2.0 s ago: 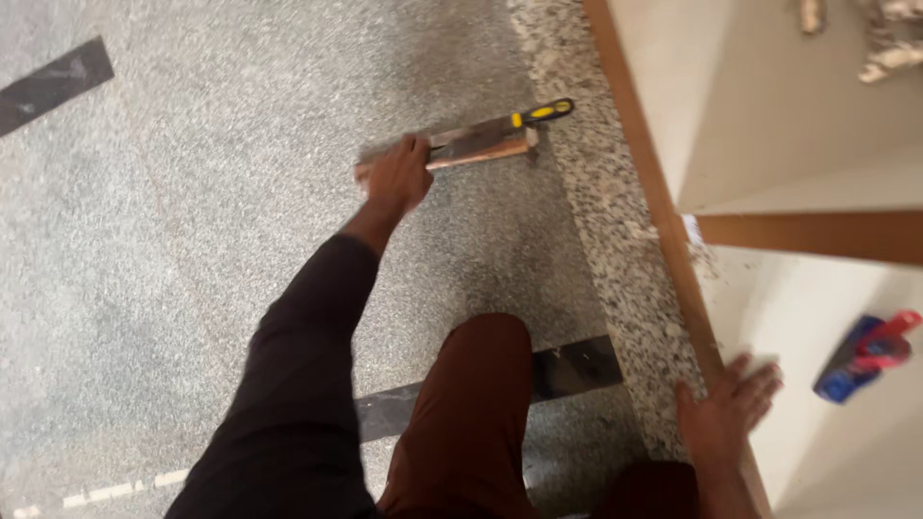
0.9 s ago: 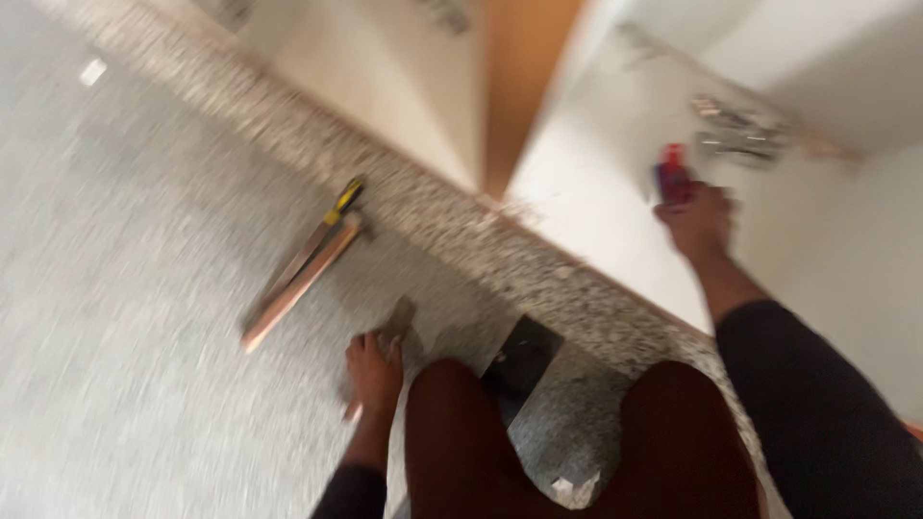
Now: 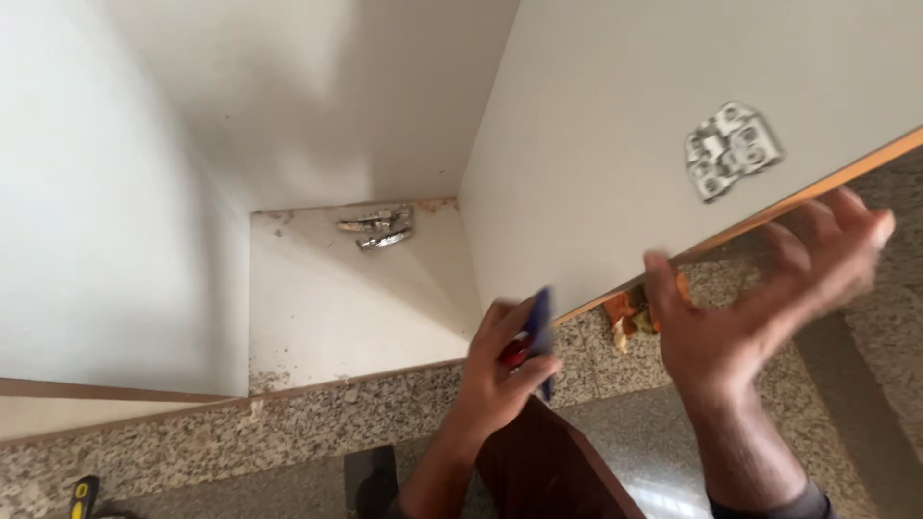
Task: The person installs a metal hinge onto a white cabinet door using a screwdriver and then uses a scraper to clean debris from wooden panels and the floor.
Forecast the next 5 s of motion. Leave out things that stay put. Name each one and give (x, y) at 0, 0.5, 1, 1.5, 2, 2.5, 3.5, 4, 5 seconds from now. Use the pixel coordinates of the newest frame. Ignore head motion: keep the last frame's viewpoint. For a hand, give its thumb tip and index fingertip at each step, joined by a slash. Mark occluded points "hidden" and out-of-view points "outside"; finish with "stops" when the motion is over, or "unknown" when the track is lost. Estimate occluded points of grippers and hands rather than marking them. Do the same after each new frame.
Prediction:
blue and red hand plane: (531, 343) (650, 274) (669, 258) (748, 209) (869, 140) (671, 238) outside outside hidden
left hand: (555, 360)/(544, 300) (652, 324)/(644, 251) (678, 315)/(661, 242) (749, 280)/(726, 193) (831, 249)/(817, 132) (686, 290)/(663, 214) outside outside unknown
right hand: (665, 299)/(741, 257) (684, 284)/(725, 269) (703, 258)/(725, 307) (798, 201)/(808, 260) (917, 167)/(881, 206) (707, 227)/(735, 276) (903, 170)/(773, 136) outside/(812, 99) outside/(849, 34)

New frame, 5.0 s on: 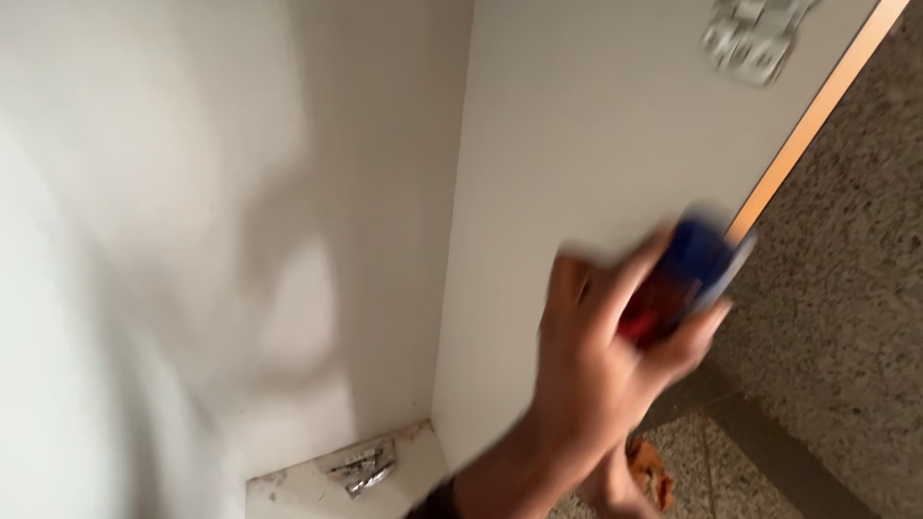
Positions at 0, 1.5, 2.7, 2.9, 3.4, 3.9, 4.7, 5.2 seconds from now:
blue and red hand plane: (681, 284) (627, 389) outside outside outside outside outside outside
left hand: (714, 332)/(651, 250) (661, 429)/(599, 361) outside outside outside outside outside outside
right hand: (613, 413)/(578, 372) (591, 420)/(602, 377) outside/(558, 516) outside outside outside outside outside

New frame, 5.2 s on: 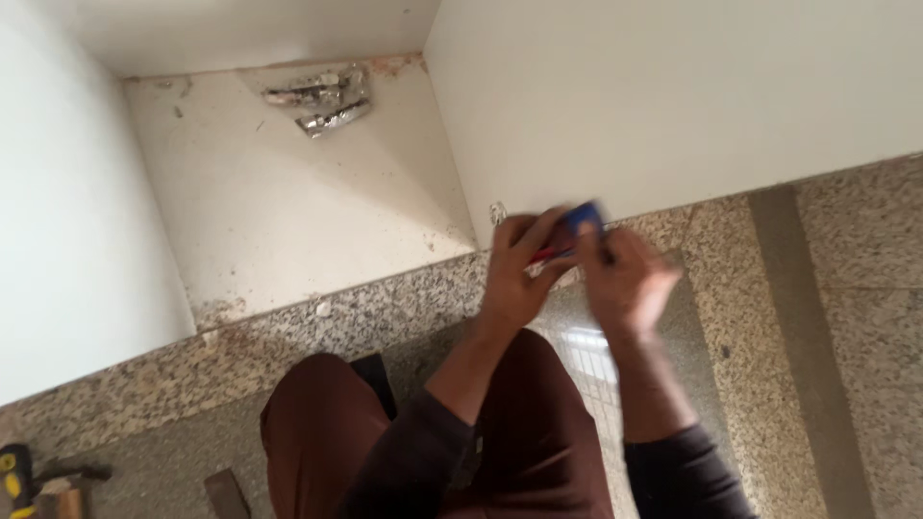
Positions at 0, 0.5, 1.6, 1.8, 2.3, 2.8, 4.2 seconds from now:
blue and red hand plane: (567, 235) (576, 224) (804, 177) (703, 202) (912, 178) outside (485, 308)
left hand: (580, 258)/(564, 202) (586, 254)/(572, 192) (770, 256)/(765, 164) (711, 253)/(691, 160) (842, 262)/(842, 142) outside (475, 278)/(495, 300)
right hand: (590, 223)/(600, 257) (606, 211)/(611, 237) (757, 182)/(755, 218) (743, 198)/(742, 227) (889, 178)/(866, 206) outside (827, 274)/(910, 150)

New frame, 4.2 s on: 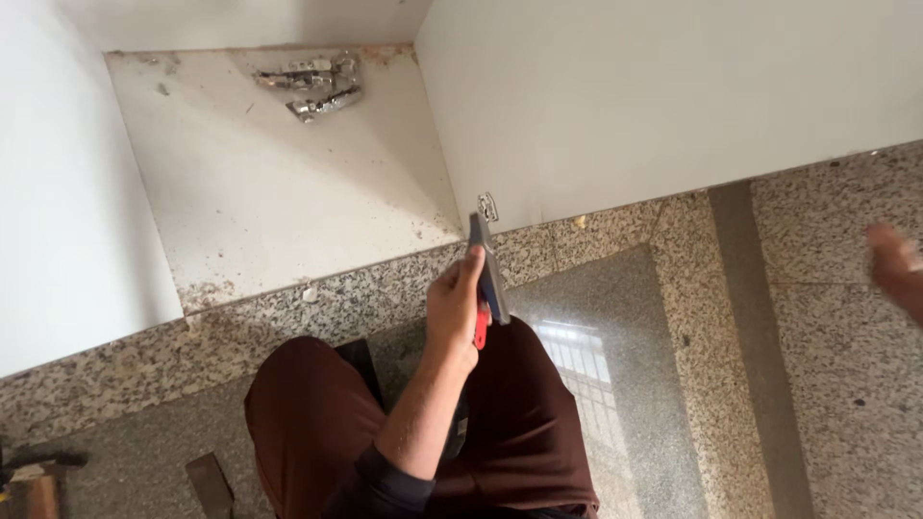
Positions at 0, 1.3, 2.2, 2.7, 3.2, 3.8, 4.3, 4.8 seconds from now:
blue and red hand plane: (486, 281) (641, 191) (456, 309) (390, 285) (382, 290) (382, 293) (371, 296) (354, 301)
left hand: (479, 253)/(494, 275) (666, 233)/(652, 153) (450, 300)/(454, 300) (390, 282)/(385, 281) (385, 282)/(380, 280) (385, 285)/(381, 283) (373, 289)/(372, 287) (357, 292)/(354, 287)
right hand: (788, 248)/(857, 146) (698, 193)/(696, 237) (587, 322)/(572, 247) (523, 249)/(505, 227) (522, 195)/(517, 189) (530, 188)/(535, 184) (536, 191)/(532, 182) (536, 183)/(545, 183)

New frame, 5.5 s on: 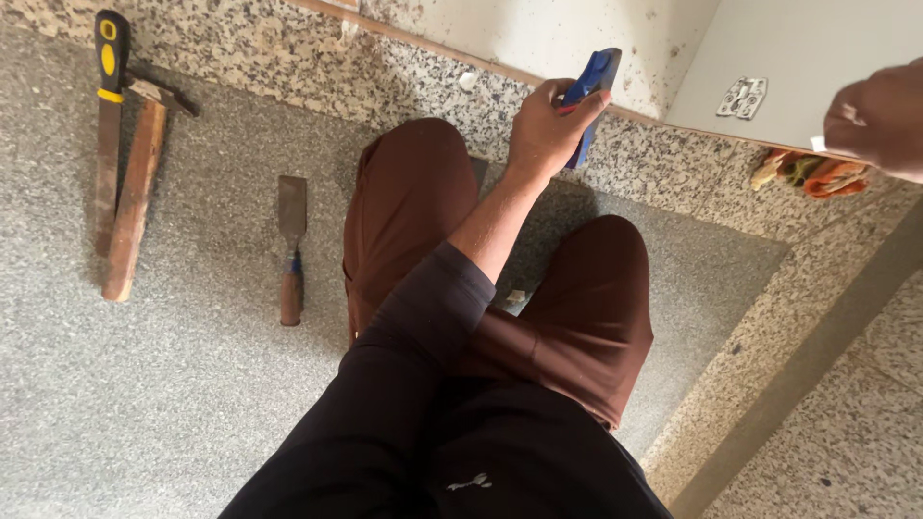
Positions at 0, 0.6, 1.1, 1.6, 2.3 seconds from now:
blue and red hand plane: (591, 104) (603, 115) (540, 160) (466, 189) (474, 212)
small strip of masking tape: (819, 144) (703, 251) hidden hidden hidden
left hand: (606, 96)/(582, 93) (613, 101)/(592, 110) (544, 161)/(535, 150) (519, 158)/(512, 139) (270, 302)/(251, 291)
right hand: (824, 145)/(839, 143) (687, 214)/(703, 218) unknown

